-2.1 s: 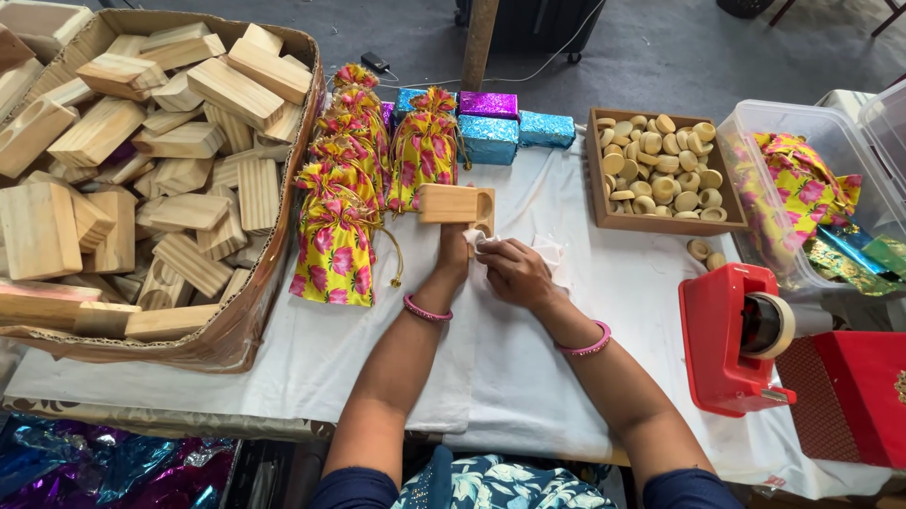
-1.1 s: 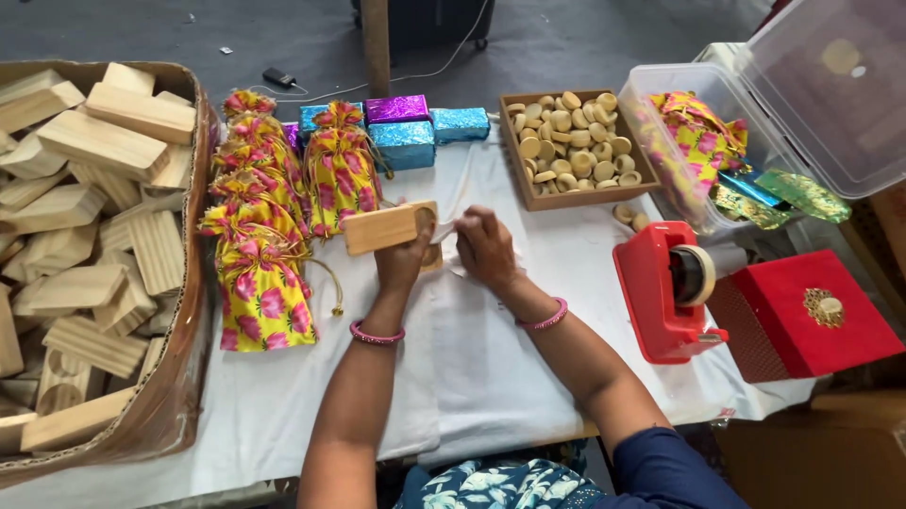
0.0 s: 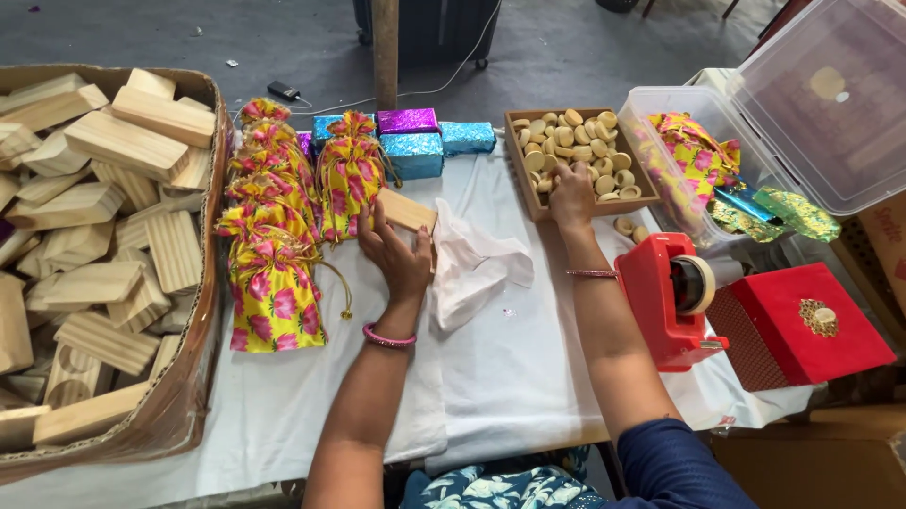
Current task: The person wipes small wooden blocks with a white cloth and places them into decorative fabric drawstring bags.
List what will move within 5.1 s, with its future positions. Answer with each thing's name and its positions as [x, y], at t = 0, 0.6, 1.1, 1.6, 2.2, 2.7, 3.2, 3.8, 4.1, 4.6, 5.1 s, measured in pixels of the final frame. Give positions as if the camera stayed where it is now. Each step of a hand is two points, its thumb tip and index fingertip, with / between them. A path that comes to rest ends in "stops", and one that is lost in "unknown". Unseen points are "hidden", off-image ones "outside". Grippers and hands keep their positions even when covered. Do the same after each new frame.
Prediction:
small round wooden cup: hidden [460, 238] [461, 237] [469, 243] [471, 245] stops
small round wooden cup: hidden [451, 259] [480, 270] stops
left hand: [422, 229]/[374, 201] [467, 250]/[457, 217] [467, 249]/[453, 212] [463, 247]/[470, 234] [464, 247]/[469, 237] [480, 257]/[482, 232] [472, 247]/[481, 235] [477, 255]/[482, 234] [476, 254]/[480, 230] [473, 247]/[478, 235] [474, 250]/[476, 237]
right hand: [555, 181]/[550, 175] [470, 248]/[472, 229] [479, 255]/[480, 248] [481, 253]/[479, 245] [483, 259]/[478, 250] [493, 251]/[492, 238] [491, 253]/[489, 244] [495, 251]/[491, 233] stops

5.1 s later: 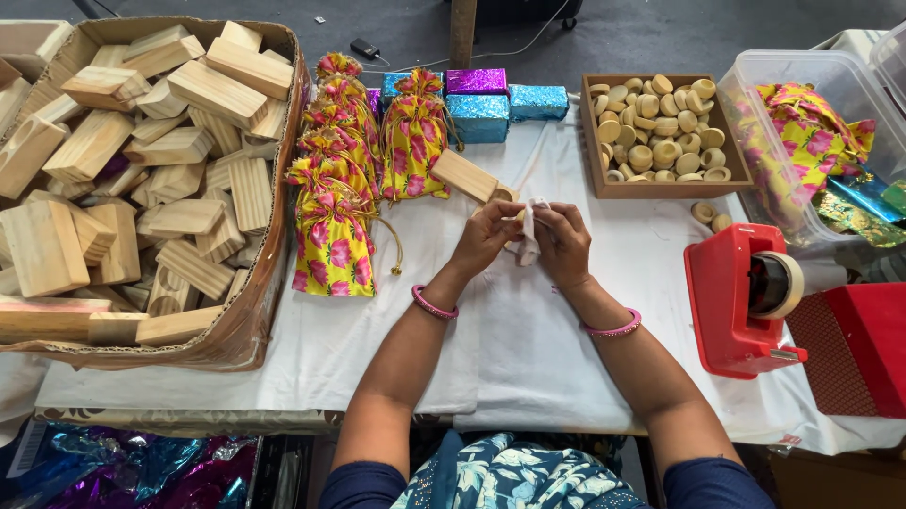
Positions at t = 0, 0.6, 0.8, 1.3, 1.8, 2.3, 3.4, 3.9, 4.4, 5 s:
white wiping cloth: [528, 233] [533, 235] [533, 235] [525, 237] [525, 241] [524, 241] [524, 240] [523, 239] [565, 214] [524, 216]
small round wooden cup: [521, 215] [524, 218] [525, 217] [517, 210] [499, 200] [499, 198] [506, 194] hidden hidden [506, 199]
left hand: [518, 221]/[521, 208] [521, 222]/[526, 203] [525, 227]/[527, 204] [514, 222]/[515, 194] [507, 217]/[498, 198] [508, 218]/[500, 203] [512, 225]/[506, 193] [512, 226]/[510, 192] [510, 217]/[500, 197] [504, 217]/[503, 193]
right hand: [536, 221]/[537, 209] [541, 225]/[535, 204] [543, 219]/[536, 206] [528, 222]/[529, 212] [535, 214]/[536, 214] [524, 222]/[527, 216] [529, 218]/[530, 214] [529, 219]/[530, 215] [601, 195]/[598, 194] [527, 221]/[520, 194]

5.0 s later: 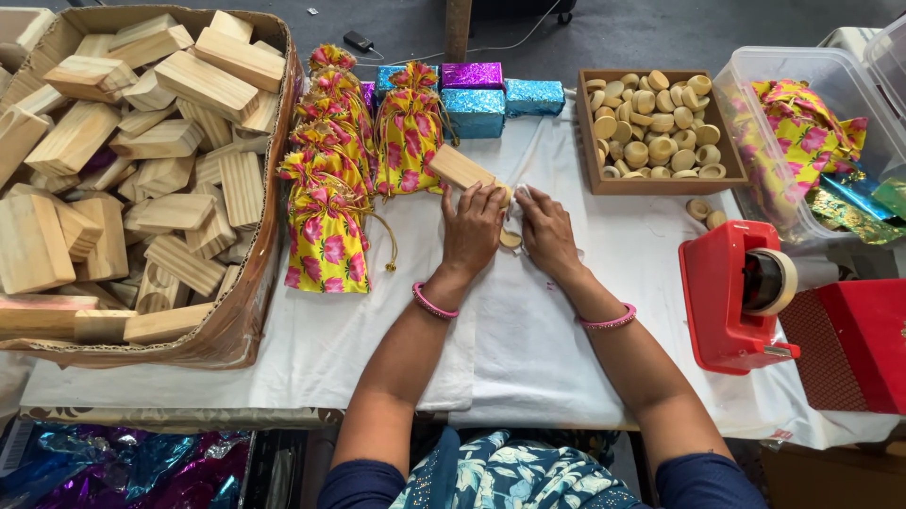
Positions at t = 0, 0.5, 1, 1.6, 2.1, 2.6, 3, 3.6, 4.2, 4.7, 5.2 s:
white wiping cloth: [522, 212] [546, 208] [545, 207] [517, 234] [517, 233] [518, 231] [522, 229] [516, 220] [518, 227] [520, 226] [519, 234]
small round wooden cup: [510, 239] [511, 223] [511, 207] [509, 205] [515, 212] [511, 204] stops
left hand: [502, 213]/[501, 189] [524, 245]/[520, 222] [517, 217]/[511, 186] [510, 212]/[509, 187] [514, 221]/[512, 193] [503, 210]/[510, 191] stops
right hand: [525, 217]/[518, 190] [561, 199]/[549, 189] [542, 211]/[555, 187] [515, 224]/[514, 207] [525, 220]/[519, 198] [519, 228]/[513, 218] [528, 218]/[521, 198] [519, 220]/[516, 198] [522, 218]/[523, 192] [528, 226]/[522, 212] [525, 215]/[525, 199]

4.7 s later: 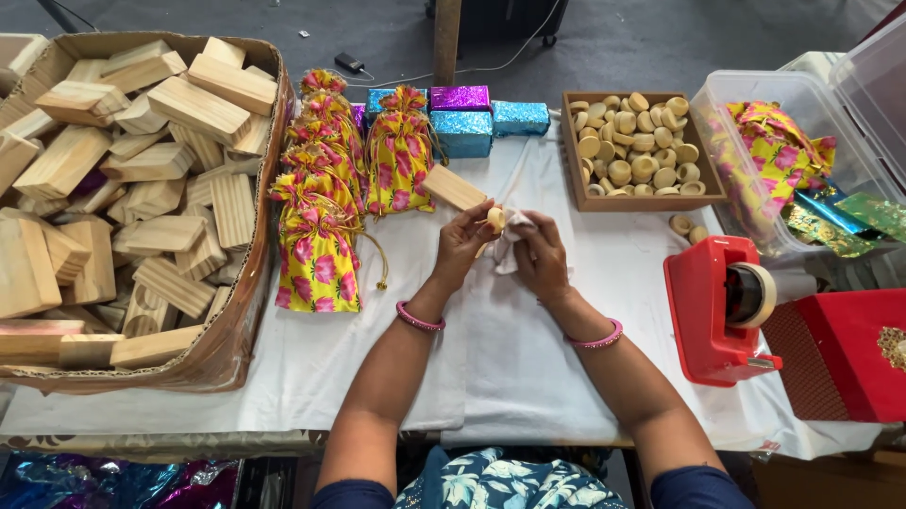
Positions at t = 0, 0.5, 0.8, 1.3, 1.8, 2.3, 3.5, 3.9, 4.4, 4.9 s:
wooden box with swivel lid: [459, 192] [459, 192] [459, 192] [459, 192] [459, 192] [465, 210] [475, 210] [489, 217] [484, 209] [451, 215]
small round wooden cup: [495, 219] [500, 220] [501, 223] [476, 229] [472, 229] [491, 236] [492, 228] hidden hidden hidden
left hand: [491, 225]/[492, 200] [497, 228]/[497, 201] [498, 228]/[501, 207] [485, 235]/[478, 220] [489, 228]/[472, 224] [486, 221]/[473, 222] [473, 215]/[443, 196] [478, 223]/[466, 206] [477, 224]/[477, 196] [445, 218]/[452, 192]
right hand: [518, 240]/[511, 227] [514, 230]/[514, 214] [514, 234]/[511, 226] [527, 231]/[518, 224] [512, 238]/[503, 229] [492, 258]/[495, 223] [508, 247]/[508, 227] [509, 250]/[514, 228] [514, 244]/[513, 236] [541, 224]/[532, 224]

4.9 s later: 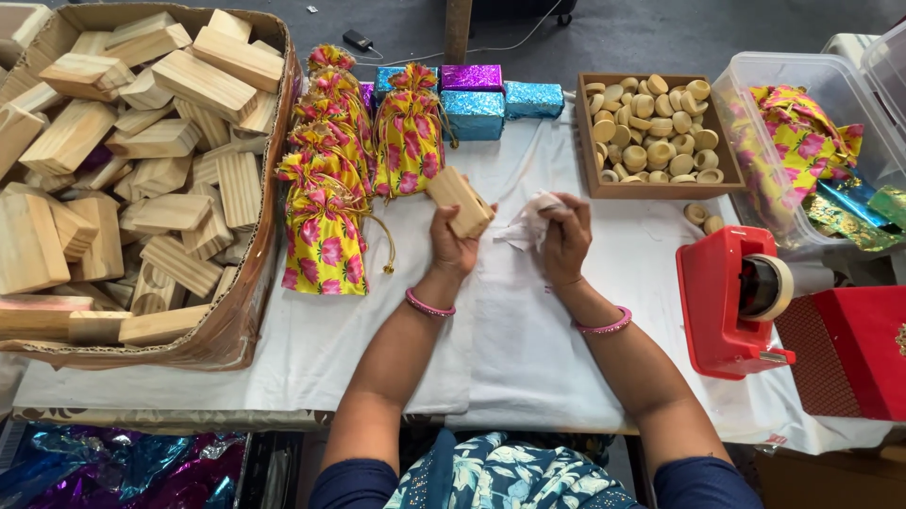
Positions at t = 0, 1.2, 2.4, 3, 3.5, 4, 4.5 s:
wooden box with swivel lid: [460, 202] [484, 216] [491, 209] [490, 246] [473, 218] [482, 229] [474, 222]
white wiping cloth: [528, 223] [496, 220] [528, 227] [506, 204] [532, 231] [540, 238] [538, 240]
left hand: [454, 205]/[461, 178] [472, 202]/[482, 177] [440, 194]/[503, 202] [489, 217]/[511, 218] [463, 208]/[477, 195] [471, 206]/[483, 183] [426, 197]/[476, 181]
right hand: [552, 213]/[543, 213] [493, 242]/[488, 222] [473, 239]/[468, 225] [503, 221]/[502, 200] [495, 226]/[495, 195] [491, 230]/[490, 205] [481, 238]/[484, 203]

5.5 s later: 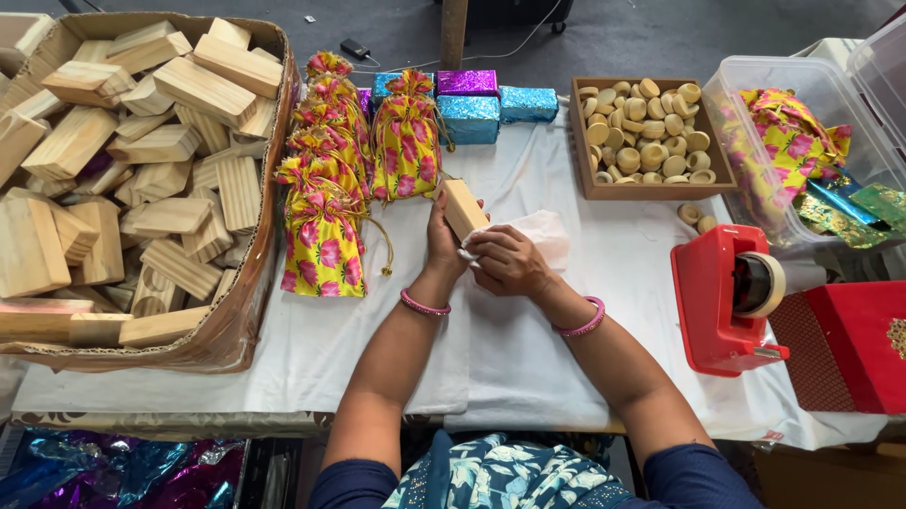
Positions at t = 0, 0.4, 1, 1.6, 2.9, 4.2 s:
wooden box with swivel lid: [464, 212] [478, 210] [496, 235] [467, 211] [479, 218] [477, 219]
white wiping cloth: [535, 238] [533, 241] [525, 203] [513, 228] [532, 241] [531, 243]
left hand: [438, 194]/[461, 189] [459, 193]/[490, 195] [495, 222]/[511, 218] [447, 199]/[465, 185] [467, 201]/[488, 181] [461, 193]/[484, 179]
right hand: [474, 264]/[476, 258] [475, 262]/[476, 256] [534, 204]/[532, 179] [487, 237]/[484, 206] [476, 245]/[478, 206] [491, 230]/[499, 195]

